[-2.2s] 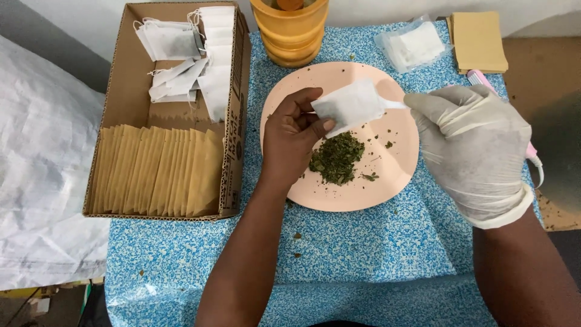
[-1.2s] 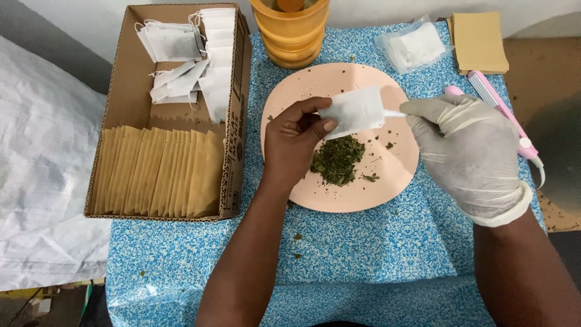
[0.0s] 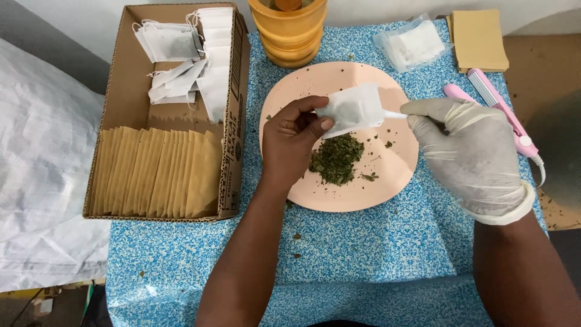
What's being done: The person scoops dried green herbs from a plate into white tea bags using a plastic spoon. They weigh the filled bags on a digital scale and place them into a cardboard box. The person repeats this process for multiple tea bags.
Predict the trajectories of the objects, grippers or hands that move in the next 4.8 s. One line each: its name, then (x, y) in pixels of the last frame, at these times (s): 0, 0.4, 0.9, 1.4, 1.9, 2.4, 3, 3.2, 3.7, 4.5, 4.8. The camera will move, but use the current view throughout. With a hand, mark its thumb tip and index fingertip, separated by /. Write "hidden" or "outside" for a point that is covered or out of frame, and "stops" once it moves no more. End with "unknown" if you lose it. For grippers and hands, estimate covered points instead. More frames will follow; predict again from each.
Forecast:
white tea bag with herbs: (350, 109) (345, 106) (341, 102) (329, 94) (299, 91) (320, 100) (366, 129) (362, 127) (344, 114) (351, 117) (353, 118)
white plastic spoon: (389, 114) (397, 107) (407, 101) (415, 95) (385, 131) (373, 138) (387, 140) stops
left hand: (329, 123)/(324, 102) (324, 120)/(319, 98) (322, 118)/(314, 97) (321, 117)/(306, 83) (315, 116)/(300, 88) (332, 119)/(327, 102) (360, 137)/(362, 126) (361, 136)/(359, 123) (347, 127)/(337, 104) (354, 130)/(348, 112) (355, 130)/(348, 113)
right hand: (413, 118)/(403, 110) (424, 110)/(414, 104) (436, 109)/(428, 99) (441, 105)/(439, 92) (403, 135)/(404, 131) (384, 146)/(387, 132) (389, 139)/(395, 131) (456, 130)/(447, 115) (494, 139)/(490, 119) (475, 148)/(474, 126) (475, 148)/(473, 127)

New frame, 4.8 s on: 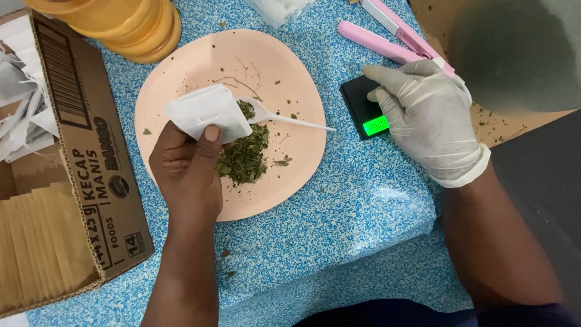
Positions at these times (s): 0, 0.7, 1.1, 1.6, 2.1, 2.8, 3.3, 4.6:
white tea bag with herbs: (210, 113) (210, 113) (211, 112) (213, 113) (215, 113) (273, 139) (290, 150) (388, 66)
left hand: (214, 128)/(206, 106) (214, 128)/(208, 105) (216, 129)/(208, 105) (217, 129)/(211, 106) (219, 129)/(212, 104) (275, 154)/(268, 130) (298, 166)/(289, 133) (270, 152)/(265, 136)
right hand: (379, 94)/(370, 70) (399, 96)/(387, 57) (397, 112)/(383, 73) (400, 115)/(380, 75) (400, 115)/(378, 78) (333, 145)/(320, 122) (311, 161)/(304, 146) (398, 81)/(400, 68)

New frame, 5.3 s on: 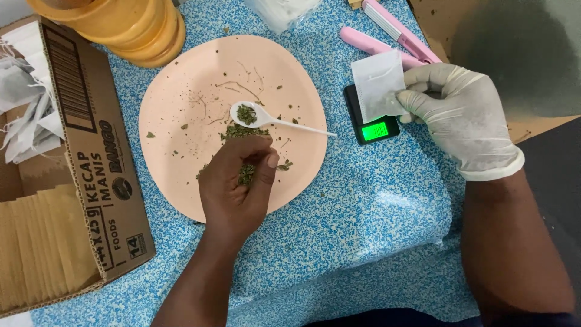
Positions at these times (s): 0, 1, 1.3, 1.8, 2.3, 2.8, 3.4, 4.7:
white tea bag with herbs: (379, 85) (380, 86) (379, 87) (378, 86) (377, 84) (369, 89) (367, 97) (367, 97)
right hand: (395, 97)/(394, 90) (395, 99)/(394, 89) (394, 100)/(393, 88) (395, 99)/(396, 84) (396, 97)/(397, 79) (388, 101)/(388, 87) (396, 92)/(399, 70) (403, 85)/(399, 69)

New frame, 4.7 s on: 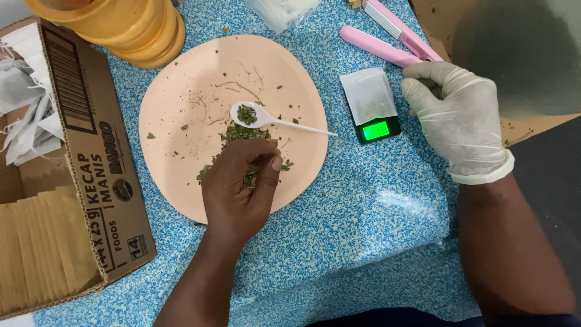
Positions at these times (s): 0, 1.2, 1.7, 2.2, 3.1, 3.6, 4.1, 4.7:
white tea bag with herbs: (369, 95) (369, 95) (375, 92) (354, 108) (256, 151) stops
left hand: (275, 160)/(274, 149) (275, 160)/(275, 152) (275, 161)/(274, 151) (293, 169)/(291, 149) (255, 160)/(245, 143) (258, 158)/(250, 142) stops
right hand: (404, 83)/(401, 67) (381, 99)/(384, 74) (378, 100)/(387, 66) (357, 129)/(385, 76) (405, 97)/(381, 91) (398, 111)/(369, 97) (390, 114)/(369, 96) (410, 100)/(386, 95)

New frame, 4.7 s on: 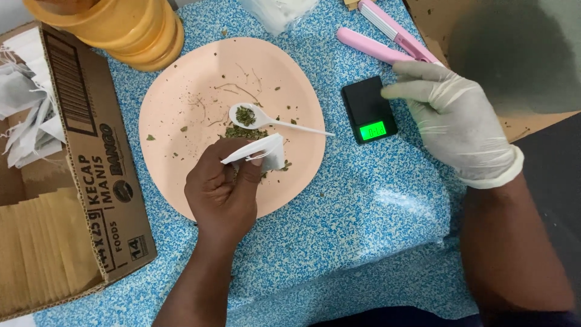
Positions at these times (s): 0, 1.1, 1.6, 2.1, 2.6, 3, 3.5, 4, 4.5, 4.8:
white tea bag with herbs: (258, 152) (261, 151) (275, 157) (295, 158) (374, 76) (364, 88) (364, 97) stops
left hand: (257, 159)/(250, 142) (258, 157)/(253, 142) (272, 164)/(264, 146) (295, 172)/(285, 154) (286, 164)/(283, 151) (285, 164)/(283, 152) stops
right hand: (405, 100)/(381, 96) (418, 117)/(384, 121) (360, 138)/(349, 112) (311, 166)/(304, 154) (387, 87)/(388, 76) (383, 95)/(382, 86) (387, 96)/(386, 81) (404, 75)/(397, 61) (404, 77)/(396, 65) (404, 77)/(396, 66)

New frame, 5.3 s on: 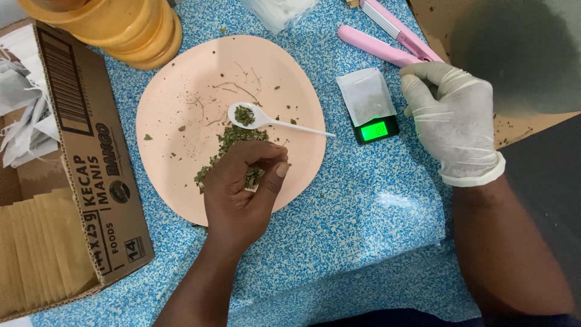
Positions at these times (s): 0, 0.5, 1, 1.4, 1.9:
right hand: (405, 77)/(398, 66) (404, 77)/(398, 66) (405, 78)/(398, 66) (398, 85)/(391, 76) (382, 97)/(384, 77)

